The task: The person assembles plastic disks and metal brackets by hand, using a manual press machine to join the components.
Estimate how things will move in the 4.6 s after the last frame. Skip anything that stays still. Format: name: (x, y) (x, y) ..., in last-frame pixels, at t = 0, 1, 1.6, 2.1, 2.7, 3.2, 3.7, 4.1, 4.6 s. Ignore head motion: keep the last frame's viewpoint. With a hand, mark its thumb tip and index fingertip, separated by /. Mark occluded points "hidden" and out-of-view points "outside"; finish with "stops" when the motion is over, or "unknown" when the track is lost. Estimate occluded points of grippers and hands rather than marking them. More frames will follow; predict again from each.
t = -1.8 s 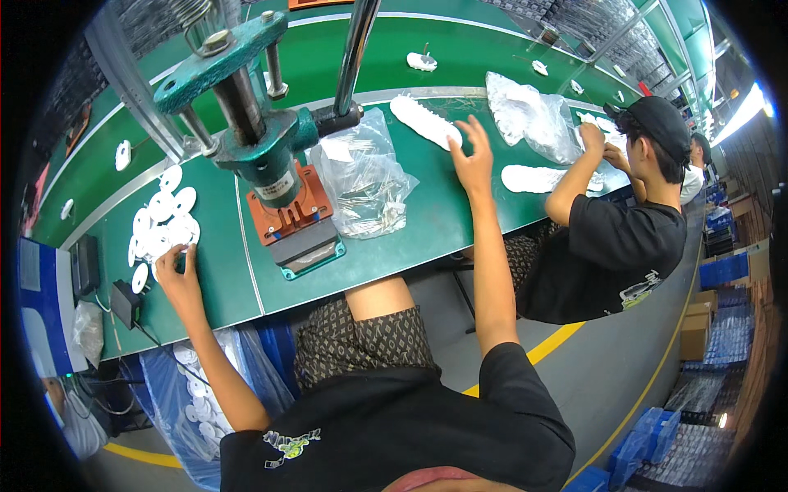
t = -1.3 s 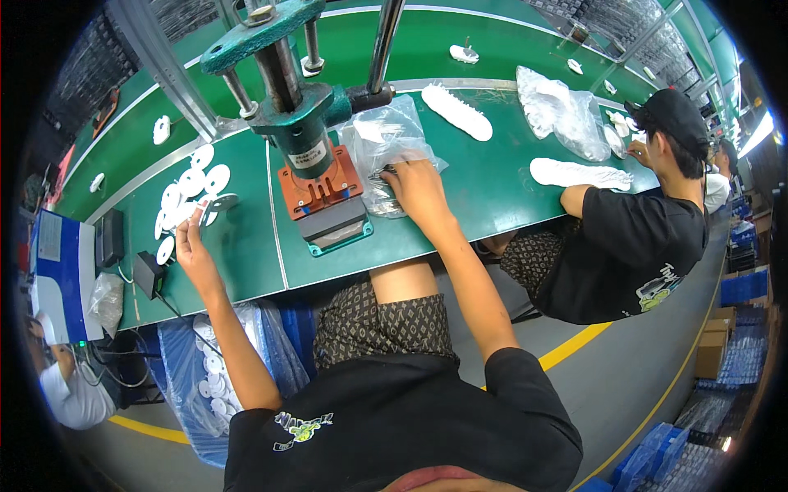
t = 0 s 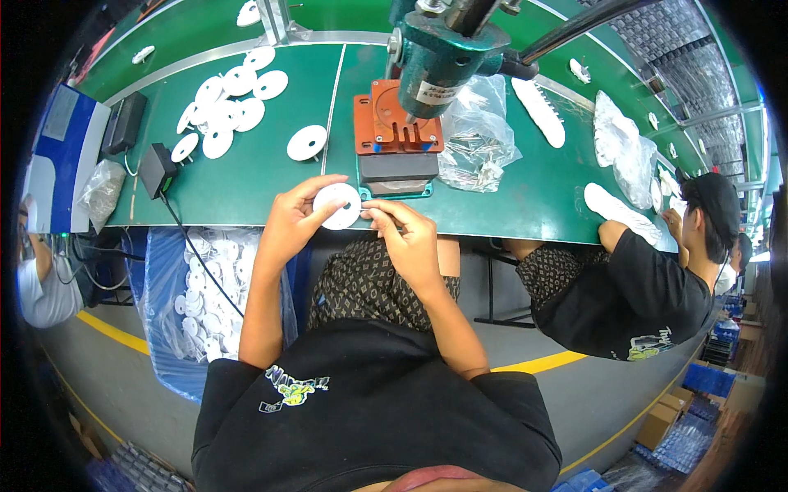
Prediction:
press lever with red knob: (579, 25) (579, 25) (579, 25) (579, 25) (560, 166) (582, 31) stops
white plastic disk: (336, 205) (327, 192) (395, 128) (412, 119) (400, 121) (384, 205) (568, 144) (558, 139) (558, 139)
left hand: (340, 204)/(342, 179) (333, 209)/(331, 182) (397, 154)/(391, 120) (420, 148)/(419, 101) (396, 139)/(398, 95) (352, 208)/(374, 192) (316, 154)/(307, 124) stops
right hand: (370, 215)/(368, 207) (424, 206)/(429, 194) (422, 204)/(423, 196) (654, 17)/(681, 16) (638, 296)/(620, 261) (375, 236)/(398, 202) (556, 146)/(572, 138) (549, 142)/(566, 134) (461, 145)/(461, 139)

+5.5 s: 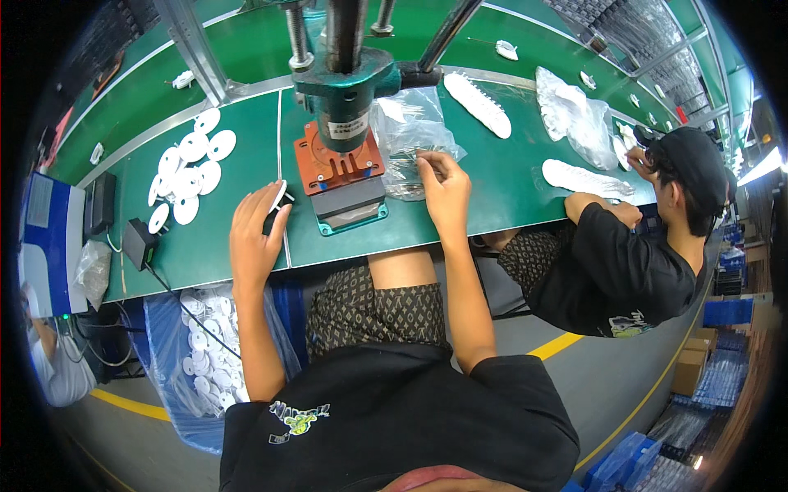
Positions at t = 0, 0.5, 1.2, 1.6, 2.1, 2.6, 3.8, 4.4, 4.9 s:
press lever with red knob: (451, 30) (451, 30) (451, 30) (451, 30) (451, 30) (510, 96) (442, 28) stops
white plastic disk: (278, 197) (311, 245) (312, 244) (321, 244) (341, 149) (345, 149) (453, 190) (506, 132) (505, 132)
small metal bracket: (417, 157) (399, 202) (333, 244) hidden hidden hidden hidden hidden hidden
left hand: (286, 210)/(279, 185) (323, 268)/(318, 233) (329, 264)/(326, 230) (334, 270)/(329, 246) (364, 179)/(345, 145) (360, 174)/(344, 146) (368, 256)/(377, 237) (257, 227)/(258, 215) (254, 215)/(248, 201)
right hand: (418, 163)/(419, 161) (404, 203)/(399, 187) (339, 252)/(338, 241) (387, 231)/(389, 213) (416, 167)/(446, 132) (681, 162)/(622, 125) (439, 212)/(463, 169) (493, 141)/(511, 120) (507, 168)/(530, 152)

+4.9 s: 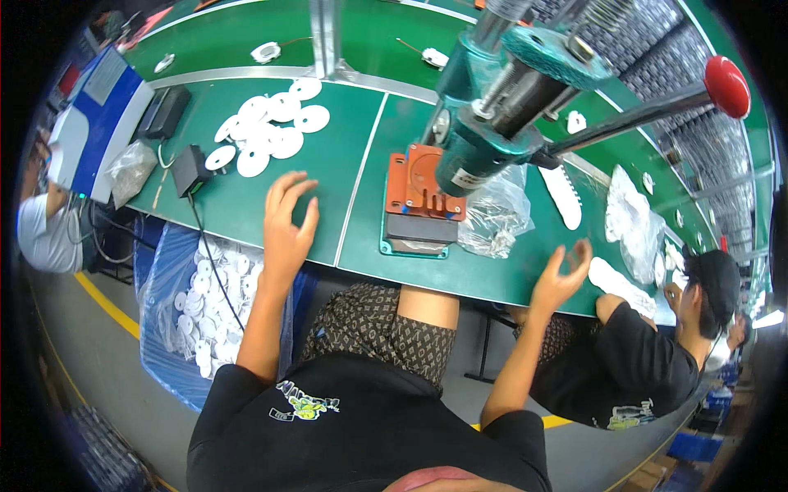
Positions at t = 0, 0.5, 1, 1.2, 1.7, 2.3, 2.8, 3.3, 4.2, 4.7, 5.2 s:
press lever with red knob: (640, 114) (640, 114) (640, 114) (640, 114) (640, 114) (640, 114) (640, 114) (640, 114) (640, 114) (594, 91) (607, 185)
white plastic disk: (260, 138) (257, 134) (342, 219) (346, 218) (351, 240) (350, 244) (351, 243) (353, 243) (424, 192) (429, 176) (430, 179)
small metal bracket: hidden hidden (473, 217) (479, 219) (426, 249) (372, 253) (373, 249) (367, 250) hidden hidden hidden
left hand: (310, 200)/(310, 183) (254, 146)/(250, 129) (335, 210)/(335, 186) (352, 234)/(341, 194) (349, 259)/(359, 218) (350, 265)/(362, 224) (353, 262)/(364, 222) (352, 261)/(362, 224) (417, 217)/(422, 178) (430, 203)/(423, 171) (421, 200)/(429, 166)
right hand: (556, 244)/(580, 237) (463, 212)/(470, 203) (476, 224)/(480, 217) (479, 225)/(482, 219) (427, 259)/(428, 244) (378, 259)/(377, 250) (378, 256)/(379, 248) (371, 254)/(371, 245) (428, 267)/(427, 258) unknown

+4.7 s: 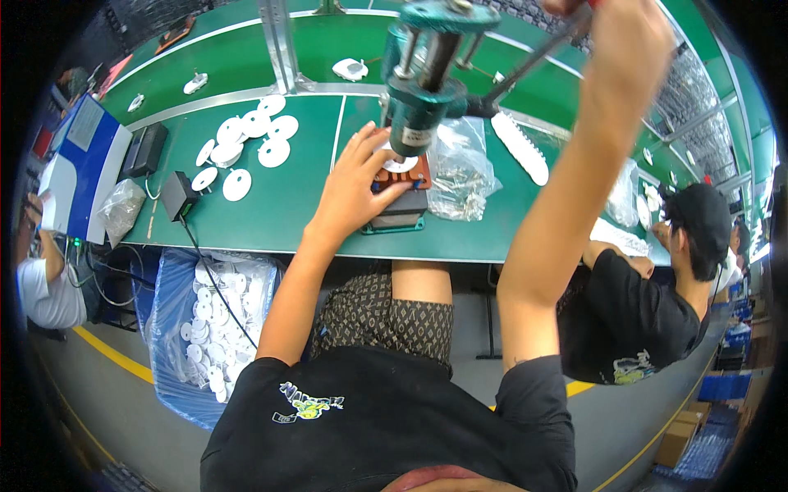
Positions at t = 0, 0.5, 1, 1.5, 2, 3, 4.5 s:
press lever with red knob: (538, 58) (544, 127) (533, 59) stops
white plastic disk: (399, 159) (400, 161) (395, 240) (542, 183) stops
white plastic disk: (236, 184) (236, 184) (236, 184) (236, 186) (283, 211) (328, 209) (333, 226)
small metal bracket: hidden hidden hidden hidden hidden (469, 192) (345, 222)
left hand: (405, 185)/(394, 157) (397, 184)/(398, 151) (344, 249)/(364, 240) (241, 197)/(230, 183) (258, 194)/(266, 195) (338, 231)/(321, 188) (336, 250)/(337, 204)
right hand: outside (669, 228)/(659, 173) (395, 264)/(419, 242) (535, 189)/(551, 184) (460, 192)/(463, 188) (480, 190)/(475, 187) (350, 230)/(352, 207)

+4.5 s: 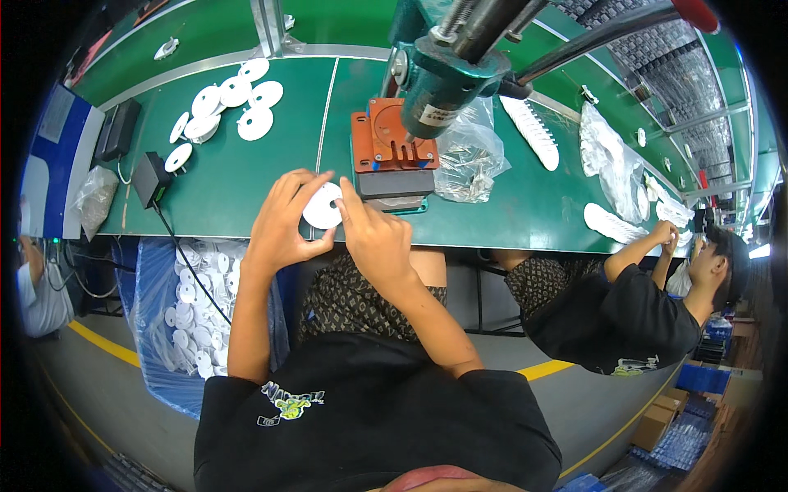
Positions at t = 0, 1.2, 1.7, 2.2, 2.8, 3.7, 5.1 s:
press lever with red knob: (603, 37) (603, 37) (603, 37) (549, 39) (614, 67) (566, 48) (566, 48)
white plastic disk: (324, 205) (384, 149) (397, 131) (388, 136) (406, 136) (567, 179) (555, 167)
white plastic disk: (255, 123) (255, 123) (255, 123) (255, 123) (255, 123) (255, 123) (284, 177)
left hand: (327, 230)/(329, 180) (385, 177)/(400, 146) (407, 171)/(404, 127) (400, 168)/(396, 118) (393, 164)/(396, 113) (300, 166)/(299, 136) (296, 197)/(274, 155)
right hand: (342, 208)/(346, 183) (430, 215)/(428, 209) (429, 214)/(429, 204) unknown

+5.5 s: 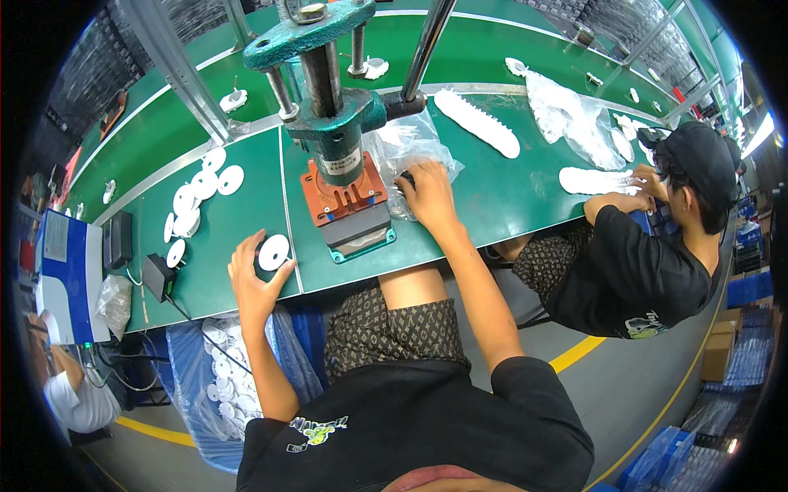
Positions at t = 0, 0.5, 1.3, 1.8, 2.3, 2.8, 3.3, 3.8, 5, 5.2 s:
white plastic disk: (273, 252) (280, 260) (318, 263) (313, 256) (348, 206) (346, 181) (329, 175) hidden (511, 159) (522, 156)
small metal bracket: hidden (427, 212) (344, 278) hidden hidden hidden hidden hidden hidden hidden
left hand: (290, 265)/(263, 236) (298, 276)/(274, 242) (334, 281)/(323, 253) (326, 280)/(318, 252) (357, 236)/(348, 214) (364, 204)/(338, 170) (336, 207)/(316, 159) (331, 199)/(325, 167) (229, 206)/(219, 186) (240, 191)/(235, 174)
right hand: (399, 180)/(403, 172) (428, 210)/(427, 191) (348, 277)/(342, 273) (327, 287)/(319, 278) (416, 237)/(419, 230) (418, 193)/(434, 169) (531, 184)/(505, 193) (403, 143)/(491, 59) (498, 171)/(519, 153) (511, 168)/(531, 148)

